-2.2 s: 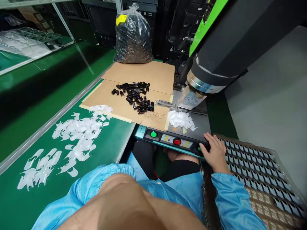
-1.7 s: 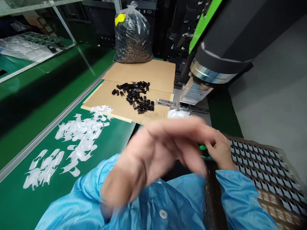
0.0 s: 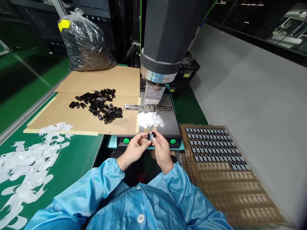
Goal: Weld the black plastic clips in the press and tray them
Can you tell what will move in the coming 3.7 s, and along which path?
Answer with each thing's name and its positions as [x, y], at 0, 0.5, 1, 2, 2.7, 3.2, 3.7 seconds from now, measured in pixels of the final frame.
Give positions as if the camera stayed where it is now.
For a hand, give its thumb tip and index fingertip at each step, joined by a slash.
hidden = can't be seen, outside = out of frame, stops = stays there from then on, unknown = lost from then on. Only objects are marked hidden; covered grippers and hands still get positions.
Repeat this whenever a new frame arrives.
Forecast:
black plastic clip with white insert: [149, 137] [150, 141] [152, 143] [155, 147] stops
black plastic clip with white insert: [153, 135] [154, 139] [160, 143] [158, 147] stops
left hand: [152, 142]/[150, 135] [153, 144]/[150, 140] [148, 141]/[152, 137] [151, 144]/[154, 140] stops
right hand: [153, 137]/[153, 129] [153, 141]/[153, 134] [161, 141]/[158, 134] [157, 145]/[154, 139] [157, 147]/[157, 146] [157, 149]/[157, 148] [158, 150]/[158, 149]

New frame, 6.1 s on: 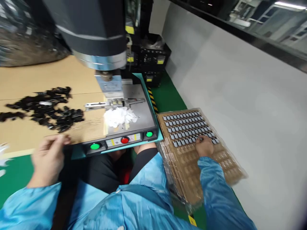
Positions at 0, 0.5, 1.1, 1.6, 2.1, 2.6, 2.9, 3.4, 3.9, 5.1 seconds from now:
thin white insert: hidden hidden hidden hidden hidden [124, 108] [101, 106] [114, 100] [114, 100] hidden
thin white insert: hidden hidden hidden hidden [136, 116] [136, 116] [136, 115] [118, 100] [118, 100] hidden
left hand: [63, 139]/[66, 137] [124, 122]/[125, 117] [130, 115]/[134, 114] [130, 113]/[136, 112] [132, 114]/[135, 114] [127, 107]/[128, 107] [101, 108]/[104, 104] [113, 104]/[118, 103] [115, 108]/[118, 101] [62, 132]/[72, 125]
right hand: [197, 138]/[198, 136] [133, 122]/[134, 117] [135, 119]/[136, 118] [138, 120]/[136, 116] [139, 119]/[137, 118] [139, 120]/[137, 120] [140, 119]/[139, 118] [122, 102]/[119, 101] [122, 106]/[117, 99] [77, 117]/[75, 115]

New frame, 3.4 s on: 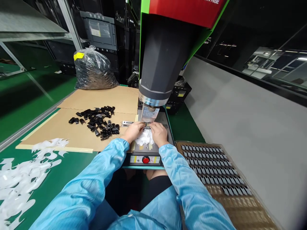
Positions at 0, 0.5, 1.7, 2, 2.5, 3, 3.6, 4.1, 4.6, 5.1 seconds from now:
black plastic clip: hidden hidden [109, 140] [108, 139] [111, 138] [136, 127] [145, 125] [144, 123] hidden hidden
black plastic clip: hidden hidden [116, 130] [119, 134] [119, 133] [152, 126] [148, 126] [148, 123] hidden hidden
left hand: [143, 127]/[147, 127] [144, 130]/[147, 125] [104, 141]/[112, 137] [111, 140]/[112, 138] [111, 141]/[113, 139] [137, 129]/[138, 127] [145, 127]/[145, 124] [123, 157]/[127, 143] [121, 157]/[125, 144] [146, 148]/[141, 130]
right hand: [152, 127]/[148, 125] [150, 130]/[147, 123] [116, 132]/[115, 130] [121, 132]/[117, 134] [121, 136]/[119, 134] [153, 127]/[151, 123] [151, 128]/[147, 122] [167, 154]/[166, 142] [168, 155]/[166, 144] [149, 140]/[154, 129]

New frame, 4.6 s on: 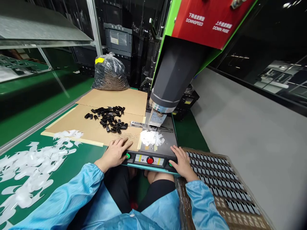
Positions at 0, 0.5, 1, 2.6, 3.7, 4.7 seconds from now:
black plastic clip: hidden hidden hidden [155, 126] [147, 149] [150, 151]
left hand: [127, 154]/[132, 142] [151, 149]/[147, 131] [152, 148]/[148, 132] unknown
right hand: [171, 159]/[170, 147] [154, 142]/[160, 132] [162, 138]/[161, 133] [156, 127]/[156, 126] [146, 152]/[148, 147] [152, 152]/[151, 146]

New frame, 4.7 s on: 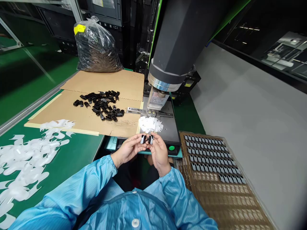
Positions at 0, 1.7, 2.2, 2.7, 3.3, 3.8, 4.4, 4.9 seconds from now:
black plastic clip: [143, 139] [223, 181] [219, 177] [214, 171] [221, 178] stops
black plastic clip: [151, 139] [218, 180] [214, 178] [210, 172] [216, 178] stops
thin white insert: hidden hidden hidden hidden hidden hidden [156, 120] [134, 122]
right hand: [152, 139]/[151, 133] [219, 182]/[222, 181] [213, 180]/[215, 176] [207, 169]/[208, 165] [165, 131]/[160, 125] [163, 130]/[160, 126] [164, 130]/[160, 126] [152, 135]/[155, 131]

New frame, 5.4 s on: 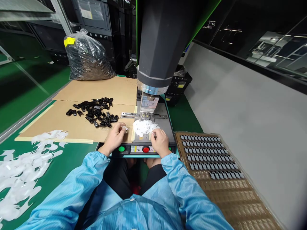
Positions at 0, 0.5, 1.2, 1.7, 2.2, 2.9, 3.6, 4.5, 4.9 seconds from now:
thin white insert: [125, 128] [128, 130] [143, 114] stops
thin white insert: [153, 132] [157, 124] [147, 115] stops
left hand: [126, 128]/[125, 126] [129, 131]/[128, 130] [141, 117]/[142, 118] [142, 119]/[146, 117] [139, 131]/[138, 129] [141, 128]/[140, 128] [136, 128]/[135, 127] [138, 135]/[138, 130] [139, 135]/[138, 131]
right hand: [153, 134]/[152, 134] [160, 125]/[157, 123] [150, 119]/[146, 116] [151, 120]/[146, 114] [148, 131]/[145, 125] [148, 129]/[145, 125] [146, 135]/[144, 128] [145, 131]/[145, 130] [145, 128]/[144, 128]

